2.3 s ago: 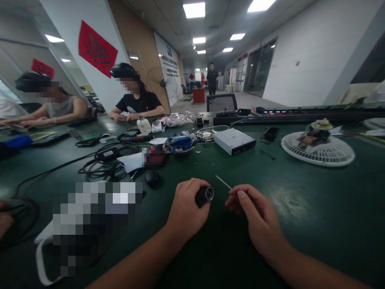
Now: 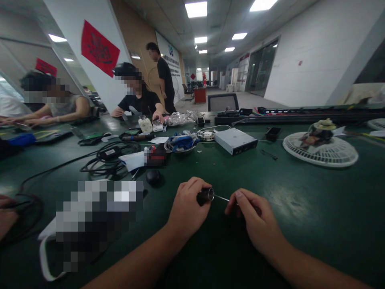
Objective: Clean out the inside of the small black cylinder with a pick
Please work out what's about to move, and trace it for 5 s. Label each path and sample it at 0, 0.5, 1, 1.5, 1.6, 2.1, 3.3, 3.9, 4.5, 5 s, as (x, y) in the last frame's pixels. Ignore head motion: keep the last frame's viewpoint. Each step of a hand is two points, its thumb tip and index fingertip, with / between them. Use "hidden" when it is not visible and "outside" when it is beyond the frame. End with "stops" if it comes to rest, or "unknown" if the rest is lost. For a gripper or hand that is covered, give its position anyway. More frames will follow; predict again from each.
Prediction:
small black cylinder: (206, 195) (208, 200) (207, 197) (201, 186) (201, 185) (210, 199) (209, 200) (205, 204) (205, 203) (212, 238)
thin metal pick with handle: (234, 202) (236, 211) (235, 208) (226, 203) (226, 203) (244, 187) (245, 191) (236, 209) (233, 214) (244, 250)
small round insert: hidden hidden (213, 213) (213, 213) (214, 215) (220, 205) hidden hidden hidden hidden
left hand: (205, 199)/(212, 192) (206, 200)/(216, 194) (203, 199)/(215, 191) (201, 190)/(206, 180) (201, 189)/(206, 179) (208, 203)/(214, 195) (206, 208)/(213, 198) (211, 201)/(207, 207) (208, 205)/(203, 207) (213, 239)/(209, 238)
right hand: (235, 192)/(229, 210) (231, 197)/(229, 219) (231, 199)/(230, 217) (220, 221)/(221, 220) (220, 222)/(222, 221) (224, 210)/(237, 205) (232, 195)/(232, 190) (230, 205)/(224, 215) (227, 217)/(223, 216) (248, 256)/(226, 250)

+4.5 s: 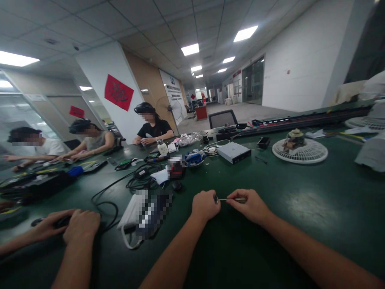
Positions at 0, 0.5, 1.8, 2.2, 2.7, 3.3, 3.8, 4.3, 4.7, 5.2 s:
small black cylinder: (215, 199) (222, 219) (222, 219) (220, 219) (222, 220) (223, 221) (226, 217) (227, 215) (231, 217) (230, 215)
thin metal pick with handle: (232, 200) (240, 218) (240, 221) (246, 216) (237, 210) (241, 207) (243, 205) (248, 204) (245, 203) (239, 205)
small round insert: hidden hidden hidden (230, 210) (230, 212) (230, 214) (232, 214) (231, 214) (234, 219) hidden
left hand: (217, 200)/(215, 202) (223, 219)/(220, 220) (222, 216)/(219, 220) (221, 214)/(218, 220) (223, 216)/(221, 220) (225, 219)/(223, 221) (224, 223)/(229, 214) (225, 219)/(228, 213) (230, 218)/(236, 214) (230, 218)/(238, 211)
right hand: (229, 202)/(227, 203) (242, 220)/(229, 220) (242, 223)/(228, 217) (246, 216)/(243, 219) (236, 215)/(241, 218) (235, 214)/(246, 216) (239, 216)/(248, 215) (238, 212)/(252, 213) (239, 214)/(248, 213) (239, 217)/(244, 215)

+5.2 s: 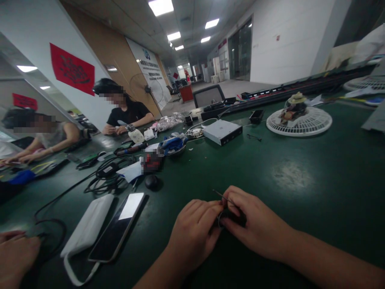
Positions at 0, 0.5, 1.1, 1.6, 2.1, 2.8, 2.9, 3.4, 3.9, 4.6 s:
small black cylinder: (218, 219) (218, 219) (200, 204) (203, 208) (201, 203) (210, 207) (212, 210) (216, 214) (215, 213) (201, 207)
thin metal pick with handle: (230, 203) (229, 200) (228, 204) (230, 210) (235, 196) (229, 206) (227, 207) (229, 207) (231, 200) (230, 207)
small round insert: hidden hidden hidden (215, 211) (231, 208) (219, 205) (220, 209) hidden hidden hidden
left hand: (218, 221)/(228, 211) (219, 219)/(226, 211) (200, 205)/(200, 199) (200, 209)/(205, 205) (201, 205)/(202, 198) (212, 209)/(215, 200) (215, 211)/(218, 200) (224, 219)/(227, 205) (218, 214)/(223, 204) (205, 204)/(209, 196)
right hand: (231, 220)/(238, 220) (230, 218)/(234, 218) (230, 207)/(221, 206) (229, 213)/(219, 213) (229, 212)/(229, 203) (228, 209)/(222, 207) (226, 210)/(221, 210) (226, 211)/(225, 217) (226, 211)/(224, 199) (228, 208)/(219, 208)

